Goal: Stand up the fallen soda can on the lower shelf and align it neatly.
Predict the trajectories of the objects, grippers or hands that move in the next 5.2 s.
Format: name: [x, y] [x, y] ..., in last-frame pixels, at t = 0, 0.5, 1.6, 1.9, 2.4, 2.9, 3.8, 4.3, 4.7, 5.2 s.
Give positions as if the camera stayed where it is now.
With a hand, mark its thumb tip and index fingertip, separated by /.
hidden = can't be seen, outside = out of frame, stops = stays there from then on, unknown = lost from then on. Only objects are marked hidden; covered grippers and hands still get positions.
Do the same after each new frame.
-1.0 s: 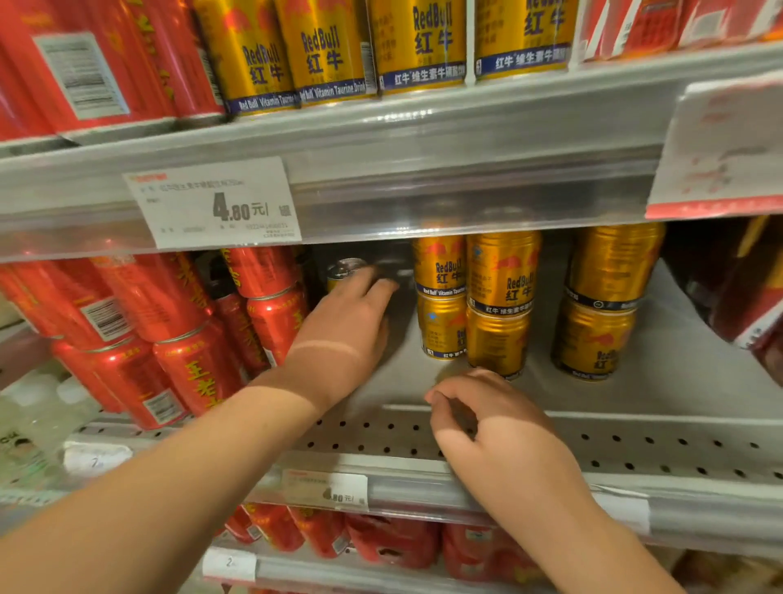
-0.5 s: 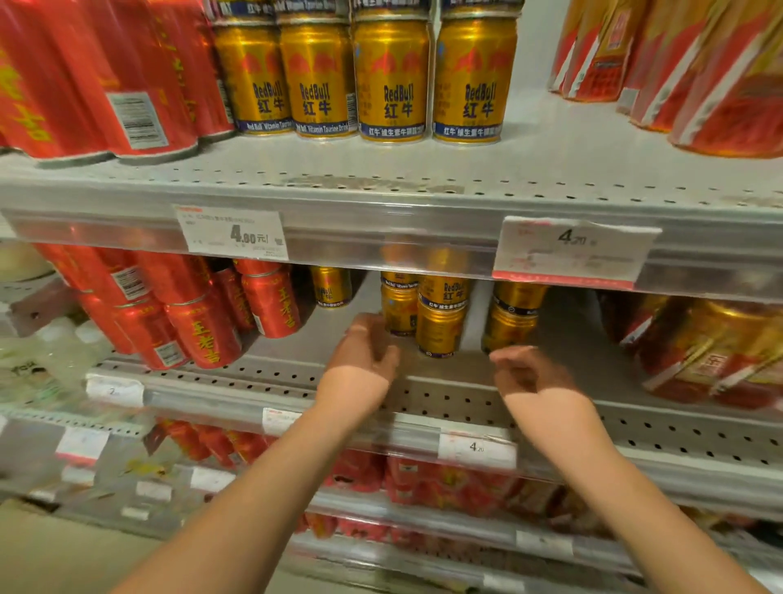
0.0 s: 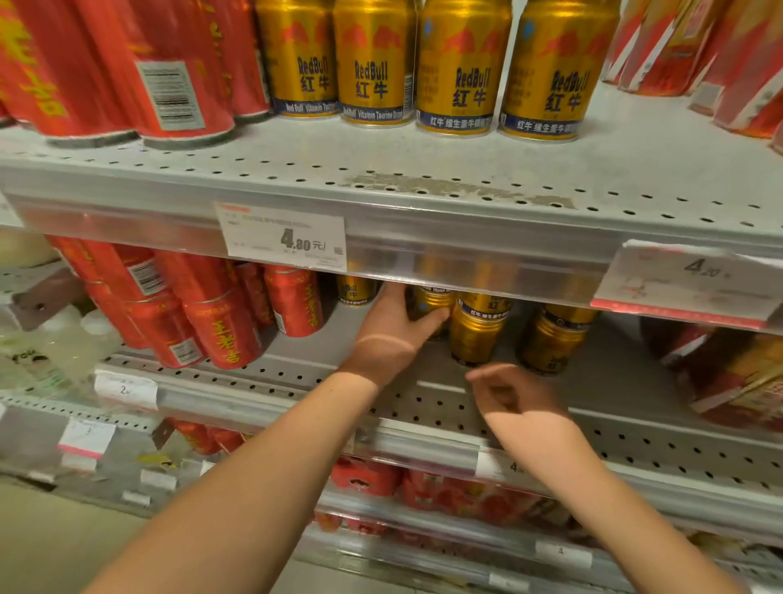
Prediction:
stack of two gold Red Bull cans: [433, 298] [350, 315] [346, 295] [339, 291] stops
stack of two gold Red Bull cans: [481, 317] [481, 317] [481, 317] [481, 317] [481, 317] [491, 321] [435, 315] [385, 300] [389, 290] [389, 290]
left hand: [449, 310]/[425, 283] [353, 341]/[339, 303] [312, 364]/[320, 358] [314, 360]/[317, 351] [368, 354]/[374, 343] [506, 305]/[490, 282] [395, 331]/[387, 314] [324, 349]/[332, 351] [325, 351]/[333, 351] [427, 358]/[435, 345]
right hand: [474, 386]/[463, 379] [380, 369]/[406, 313] [332, 321]/[363, 295] [357, 351]/[370, 298] [477, 364]/[473, 350] [470, 352]/[495, 308] [415, 349]/[443, 325] [373, 328]/[416, 311] [401, 347]/[434, 317] [545, 348]/[588, 339]

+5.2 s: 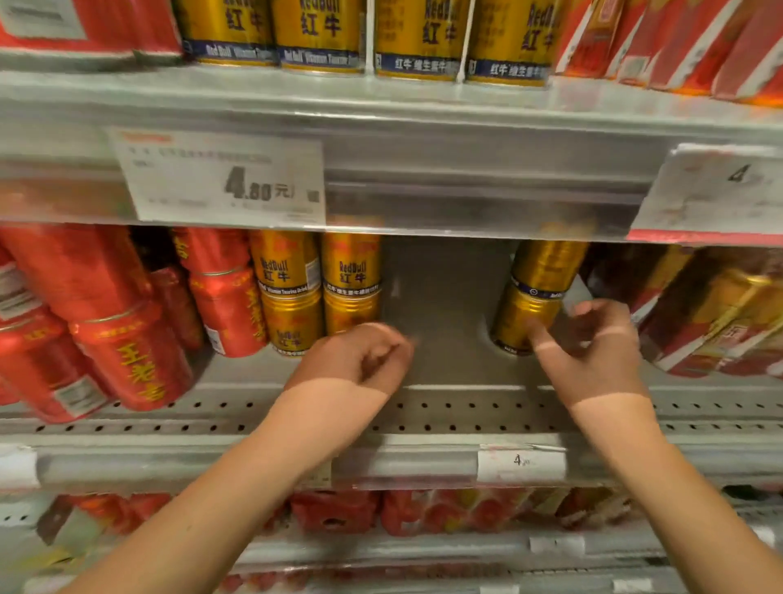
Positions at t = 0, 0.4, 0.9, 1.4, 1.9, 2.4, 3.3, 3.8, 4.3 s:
stack of two gold Red Bull cans: [537, 293] [524, 275] [476, 283] [443, 292] [420, 297] [411, 304] [413, 291] stops
left hand: [411, 352]/[416, 336] [549, 260]/[501, 218] [510, 276]/[468, 238] [444, 298]/[413, 274] [357, 363]/[346, 373] [352, 363]/[348, 371] [336, 343]/[331, 340] [337, 347]/[332, 361] [344, 341]/[323, 396]
right hand: [525, 325]/[565, 310] [504, 329]/[516, 309] [462, 332]/[479, 304] [436, 341]/[438, 303] [408, 340]/[425, 308] [407, 344]/[424, 301] [406, 334]/[417, 305] [422, 344]/[431, 323] [463, 384]/[468, 407]

